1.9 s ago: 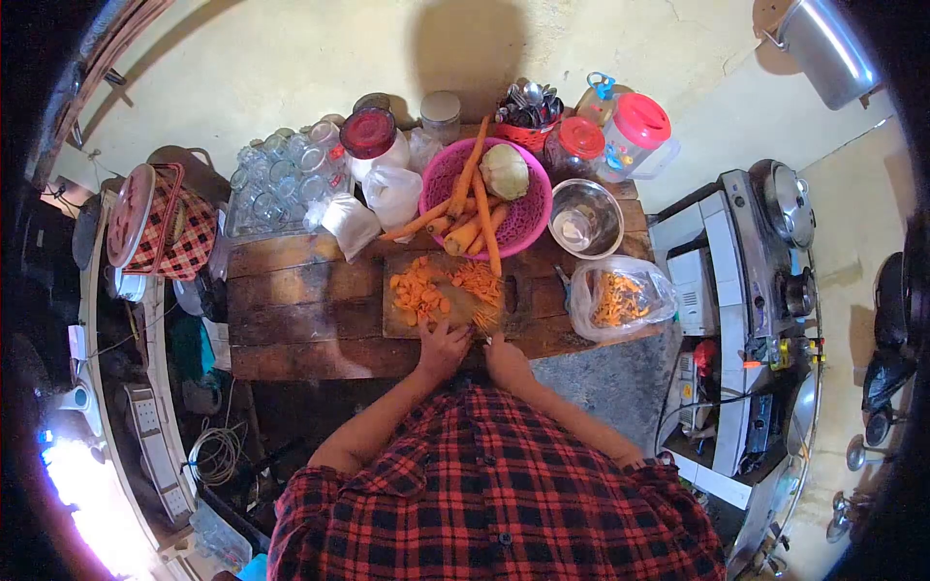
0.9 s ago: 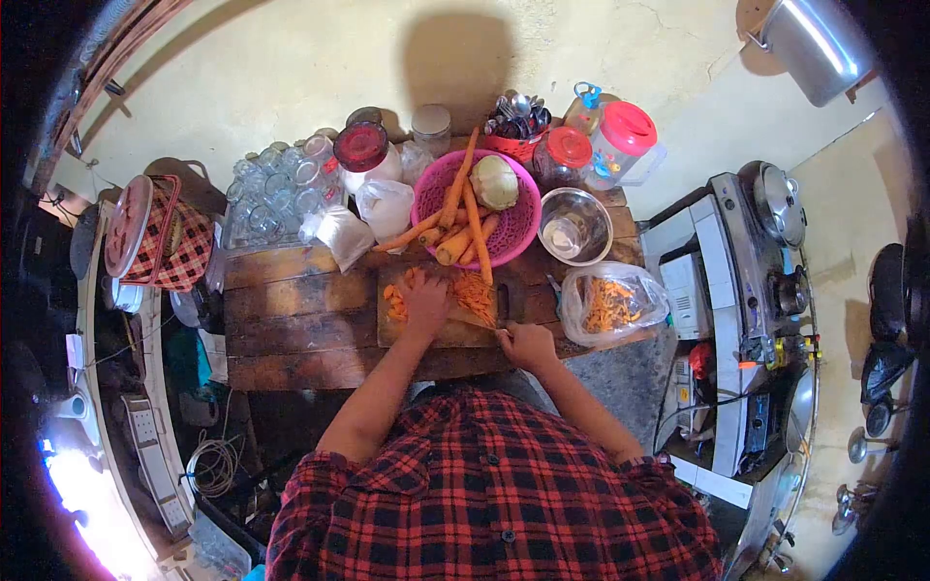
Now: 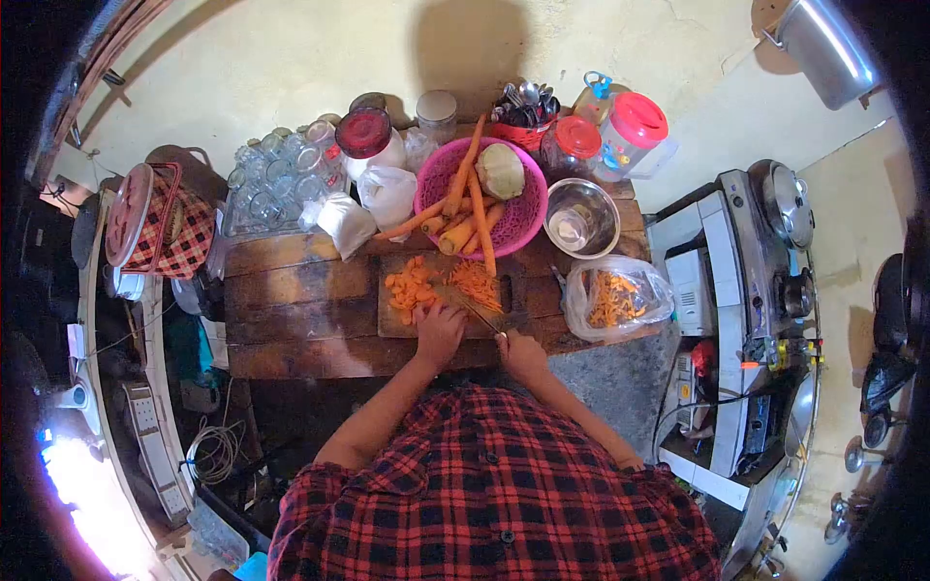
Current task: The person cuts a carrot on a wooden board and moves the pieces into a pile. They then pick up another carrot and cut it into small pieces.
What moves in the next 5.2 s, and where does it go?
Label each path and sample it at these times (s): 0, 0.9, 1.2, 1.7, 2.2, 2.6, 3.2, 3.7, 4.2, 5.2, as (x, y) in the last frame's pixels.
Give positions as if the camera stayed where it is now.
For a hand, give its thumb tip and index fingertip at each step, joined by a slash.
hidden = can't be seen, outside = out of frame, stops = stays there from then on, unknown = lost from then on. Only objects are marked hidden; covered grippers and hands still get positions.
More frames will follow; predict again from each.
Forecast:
bunch of carrot slices: (442, 308) (447, 313) (448, 314) (452, 318) (450, 320) (448, 320) (449, 319) (453, 319) (424, 286) (443, 314)
left hand: (461, 324)/(462, 312) (466, 333)/(467, 318) (463, 338)/(467, 323) (459, 347)/(466, 323) (456, 350)/(460, 324) (454, 346)/(459, 321) (456, 347)/(461, 319) (459, 350)/(462, 321) (439, 306)/(442, 292) (460, 333)/(463, 318)
right hand: (499, 335)/(510, 340) (492, 329)/(506, 335) (483, 325)/(498, 330) (488, 336)/(502, 339) (480, 334)/(495, 334) (478, 332)/(493, 333) (476, 336)/(490, 336) (483, 331)/(496, 330) (504, 330)/(519, 332) (491, 337)/(503, 336)

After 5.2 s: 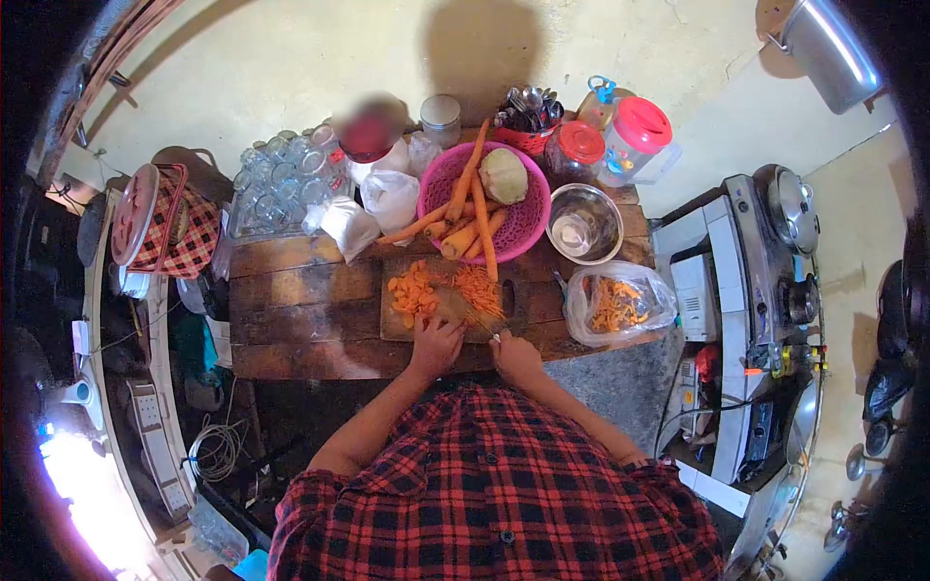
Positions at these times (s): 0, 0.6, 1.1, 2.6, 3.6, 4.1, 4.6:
right hand: (492, 341)/(504, 340) (492, 349)/(503, 347) (486, 348)/(500, 349) (483, 348)/(496, 348) (478, 347)/(491, 348) (470, 339)/(483, 337) (475, 347)/(488, 346)

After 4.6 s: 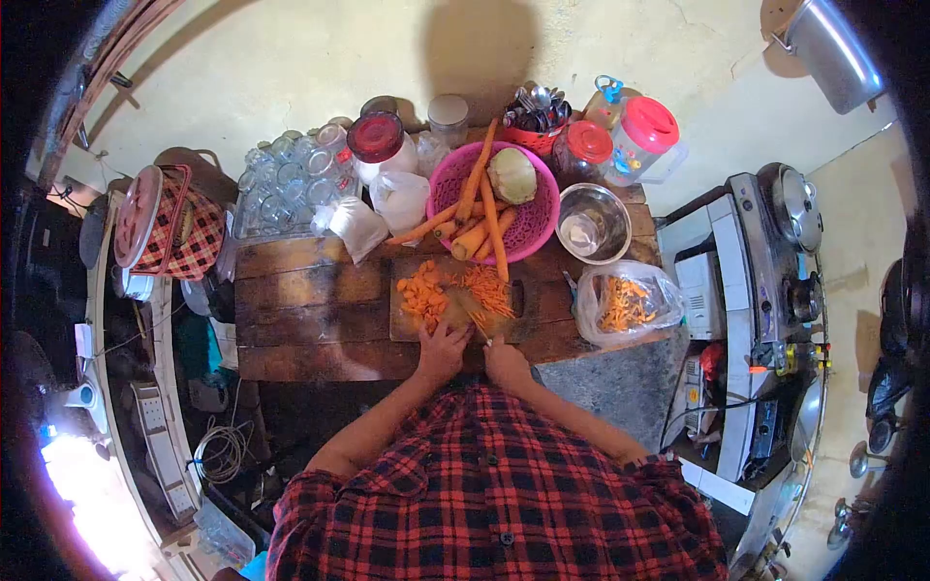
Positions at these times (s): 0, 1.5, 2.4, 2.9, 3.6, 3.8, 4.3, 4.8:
kitchen knife: (472, 314) (493, 319) (485, 325) (476, 316) stops
bunch of carrot slices: (453, 324) (464, 304) (461, 321) stops
left hand: (459, 345)/(470, 327) (476, 325)/(478, 314) (472, 344)/(477, 329) (470, 347)/(475, 331) stops
right hand: (485, 347)/(498, 346) (504, 339)/(517, 340) (500, 349)/(513, 351) (493, 342)/(505, 342) (490, 343)/(502, 343) (494, 349)/(505, 349) (487, 344)/(501, 343) (484, 342)/(498, 340)

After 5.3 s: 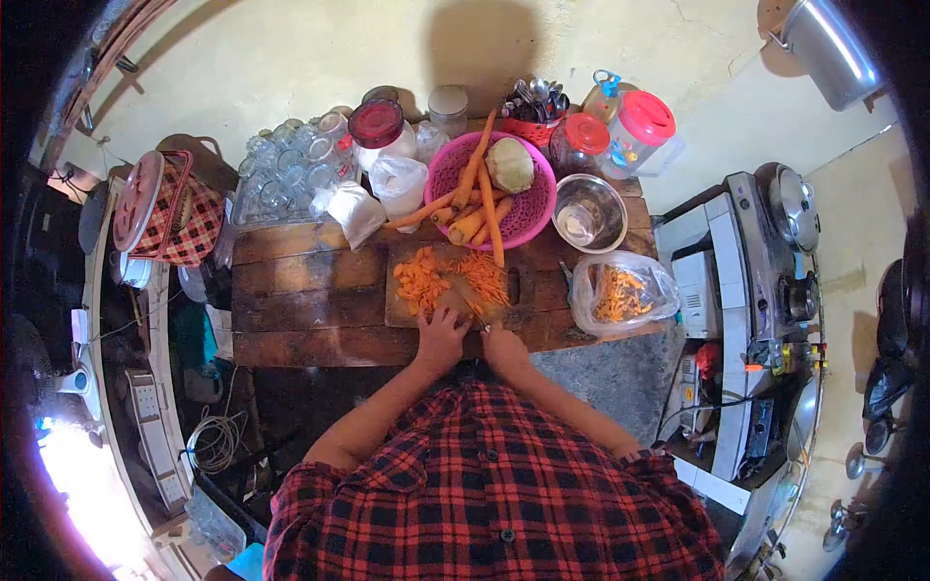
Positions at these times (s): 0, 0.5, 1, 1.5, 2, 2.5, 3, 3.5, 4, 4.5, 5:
kitchen knife: (469, 305) (468, 300) (477, 303) (509, 302) (499, 304) (475, 306) (490, 300) (514, 309) (486, 308) (477, 302) (473, 299)
bunch of carrot slices: (453, 311) (453, 310) (459, 309) (463, 272) (442, 283) (442, 304) (455, 294) (470, 256) (460, 293) (458, 304) (460, 306)
left hand: (460, 336)/(470, 317) (457, 335)/(469, 318) (463, 334)/(471, 315) (486, 289)/(486, 278) (465, 313)/(467, 305) (456, 329)/(465, 313) (473, 325)/(477, 303) (481, 271)/(482, 265) (469, 317)/(472, 306) (468, 325)/(471, 312) (466, 330)/(472, 313)
right hand: (483, 332)/(497, 334) (476, 327)/(490, 324) (486, 329)/(500, 325) (518, 323)/(530, 325) (510, 326)/(522, 326) (492, 338)/(506, 335) (505, 325)/(515, 322) (521, 334)/(533, 331) (499, 330)/(511, 329) (496, 333)/(508, 334) (488, 325)/(500, 325)

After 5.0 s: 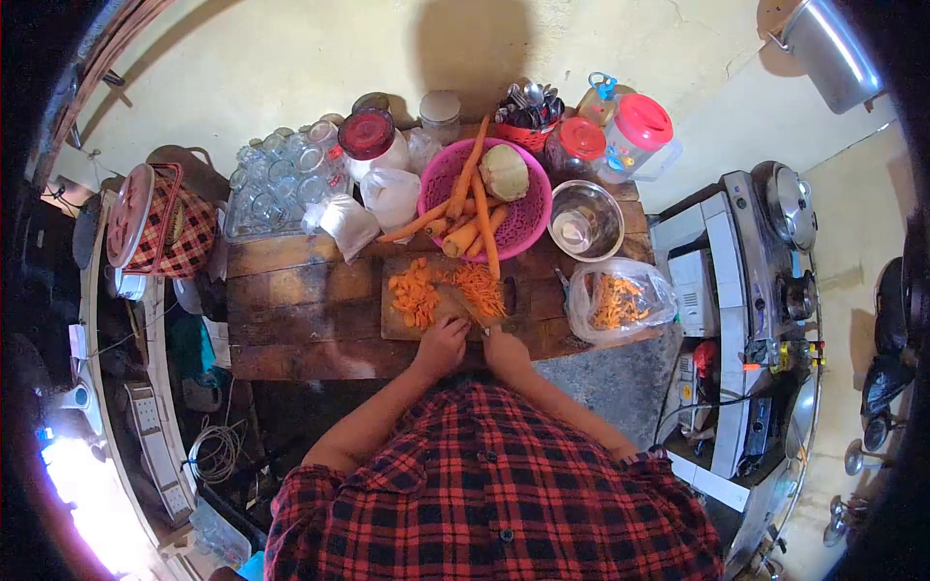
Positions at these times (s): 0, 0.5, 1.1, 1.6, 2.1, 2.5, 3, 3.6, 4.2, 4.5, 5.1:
kitchen knife: (469, 311) (471, 316) (470, 313) (472, 316) (467, 311) (467, 313) (467, 316) (493, 318) (481, 317) (476, 315) (477, 323)
bunch of carrot slices: (456, 318) (456, 321) (457, 321) (459, 322) (457, 321) (457, 322) (458, 323) (421, 274) (411, 265) (444, 309) (445, 316)
left hand: (462, 342)/(469, 325) (460, 348)/(467, 323) (458, 344)/(467, 326) (459, 344)/(467, 328) (459, 345)/(465, 331) (460, 343)/(463, 330) (457, 346)/(466, 329) (448, 300)/(448, 278) (429, 273)/(425, 266) (459, 321)/(455, 316) (460, 341)/(459, 324)

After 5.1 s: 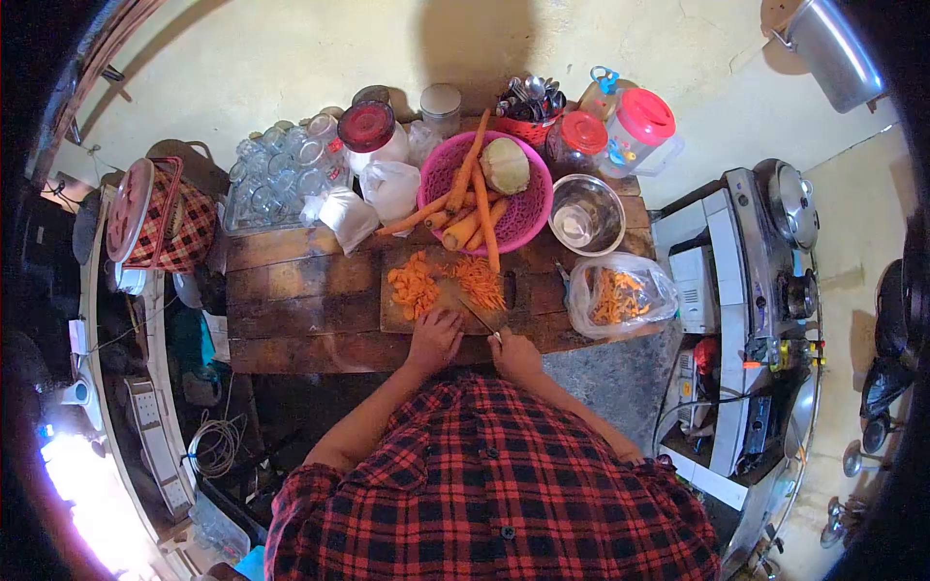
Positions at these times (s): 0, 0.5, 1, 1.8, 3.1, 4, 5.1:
bunch of carrot slices: (445, 309) (448, 312) (447, 313) (447, 314) (405, 261) (455, 316) (451, 318)
left hand: (459, 334)/(458, 318) (462, 340)/(462, 316) (461, 339)/(464, 316) (461, 339)/(463, 319) (427, 275)/(419, 259) (466, 341)/(468, 325) (459, 344)/(466, 326)

